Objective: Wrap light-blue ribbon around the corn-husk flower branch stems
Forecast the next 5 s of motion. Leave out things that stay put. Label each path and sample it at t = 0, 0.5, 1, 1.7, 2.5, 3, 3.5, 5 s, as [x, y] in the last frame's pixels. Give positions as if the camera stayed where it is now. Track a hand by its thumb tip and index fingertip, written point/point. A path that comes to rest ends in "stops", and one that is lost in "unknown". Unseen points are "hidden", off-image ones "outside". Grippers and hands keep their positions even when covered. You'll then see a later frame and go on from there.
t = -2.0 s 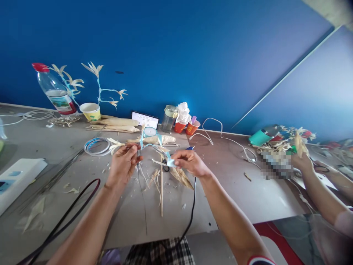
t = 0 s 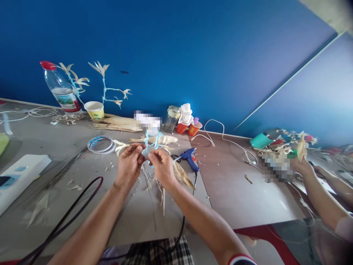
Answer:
corn-husk flower branch: [146, 147] [147, 148] [148, 148] [151, 147] [153, 147] [151, 148] [151, 148] [154, 147]
light-blue ribbon strip: [148, 152] [149, 156] [150, 156] stops
left hand: [145, 146]/[141, 145] [146, 147]/[143, 146] [147, 147]/[144, 146] [149, 149]/[142, 143] [151, 150]/[144, 143] [151, 150]/[143, 146] [151, 151]/[144, 145] [149, 152]/[150, 151]
right hand: [148, 154]/[149, 157] [150, 151]/[150, 154] [149, 150]/[150, 154] [151, 150]/[152, 155] [152, 151]/[154, 155] [149, 153]/[151, 158] [150, 154]/[152, 152] [153, 152]/[155, 149]

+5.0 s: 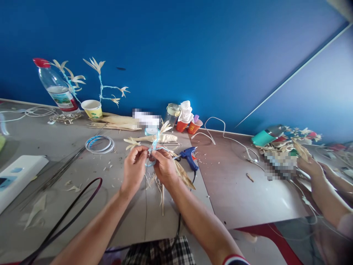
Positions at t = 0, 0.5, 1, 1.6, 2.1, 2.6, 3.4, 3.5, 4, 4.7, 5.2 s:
corn-husk flower branch: [153, 146] [154, 146] [154, 146] [154, 145] [154, 146] [153, 146] [148, 144] [148, 144] [145, 145] [150, 146] [151, 146]
light-blue ribbon strip: [150, 158] [152, 157] [151, 157] [153, 157] [152, 157] [152, 157] [151, 137] [151, 141] [149, 152] [152, 149] [154, 147]
left hand: [148, 151]/[149, 150] [151, 153]/[152, 152] [152, 152]/[153, 151] [149, 153]/[152, 152] [152, 153]/[156, 153] [154, 153]/[154, 153] [147, 150]/[148, 149] [147, 150]/[148, 149] [147, 150]/[147, 151] [149, 151]/[150, 152] [149, 152]/[150, 152]
right hand: [152, 152]/[154, 148] [152, 152]/[155, 148] [152, 152]/[154, 148] [153, 151]/[154, 149] [153, 151]/[154, 148] [152, 152]/[153, 149] [147, 157]/[149, 155] [148, 158]/[148, 151] [159, 150]/[152, 147] [154, 152]/[153, 151] [154, 150]/[154, 146]

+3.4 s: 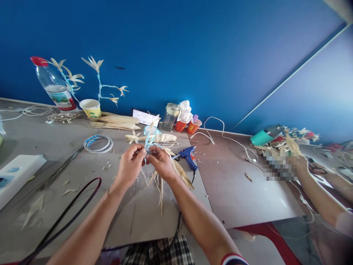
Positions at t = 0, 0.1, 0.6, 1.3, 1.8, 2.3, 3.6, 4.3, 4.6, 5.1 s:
light-blue ribbon strip: [150, 137] [150, 141] [148, 152] [151, 149] [152, 147] [148, 145] [149, 146] [152, 151] [152, 152] [149, 149]
right hand: [146, 157]/[147, 154] [146, 158]/[146, 151] [158, 150]/[151, 147] [153, 152]/[152, 151] [153, 150]/[152, 146] [160, 145]/[155, 145] [154, 148]/[151, 148] [154, 150]/[152, 152] [153, 150]/[152, 153] [151, 151]/[151, 153]

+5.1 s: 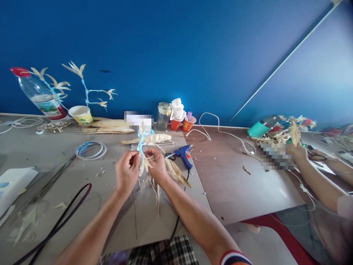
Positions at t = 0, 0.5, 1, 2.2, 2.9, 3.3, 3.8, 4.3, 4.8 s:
corn-husk flower branch: [140, 147] [134, 147] [132, 147] [132, 146] [133, 146] [134, 146] [137, 148] [137, 148] [133, 147]
right hand: [143, 154]/[143, 155] [144, 154]/[141, 152] [145, 152]/[144, 152] [151, 147]/[150, 152] [146, 153]/[143, 148] [144, 153]/[143, 151] [149, 149]/[147, 150] [148, 149]/[144, 151] [144, 153]/[141, 150]

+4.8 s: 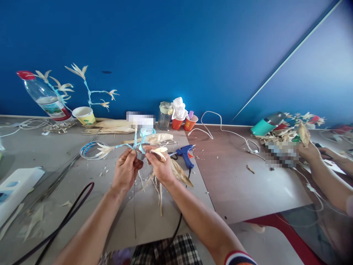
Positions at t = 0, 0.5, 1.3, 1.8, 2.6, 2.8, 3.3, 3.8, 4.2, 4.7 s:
corn-husk flower branch: [135, 146] [133, 146] [140, 149] [138, 148] [141, 150] [140, 149] [132, 147] [146, 153] [149, 154] [146, 152]
light-blue ribbon strip: [141, 152] [144, 136] [146, 152] [145, 152] [146, 153] [144, 152] [139, 152] [152, 160] [154, 156] [157, 149]
left hand: [139, 149]/[134, 157] [136, 149]/[133, 159] [143, 154]/[140, 163] [142, 152]/[138, 162] [144, 155]/[143, 163] [143, 153]/[142, 160] [136, 149]/[138, 152] [148, 158]/[150, 163] [149, 159]/[148, 168] [146, 157]/[144, 166]
right hand: [146, 152]/[143, 150] [158, 145]/[155, 142] [155, 148]/[152, 153] [151, 150]/[148, 147] [152, 151]/[154, 159] [148, 154]/[148, 153] [158, 143]/[155, 153] [150, 153]/[152, 157] [156, 150]/[160, 148] [166, 144]/[170, 144]

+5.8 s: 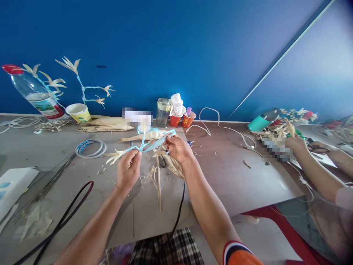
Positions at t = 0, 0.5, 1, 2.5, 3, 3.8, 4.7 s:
corn-husk flower branch: [141, 149] [149, 153] [139, 147] [145, 149] [142, 148] [138, 147] [125, 143]
light-blue ribbon strip: [158, 142] [162, 142] [157, 148] [156, 146] [146, 151] [146, 147] [137, 158]
left hand: [142, 155]/[139, 164] [148, 158]/[147, 165] [139, 152]/[139, 160] [145, 156]/[146, 162] [141, 154]/[143, 159] [140, 149]/[139, 157] [129, 145]/[132, 148]
right hand: [167, 137]/[168, 137] [167, 137]/[166, 136] [156, 156]/[152, 156] [148, 149]/[149, 152] [145, 155]/[144, 158] [148, 157]/[142, 158] [160, 154]/[157, 155]

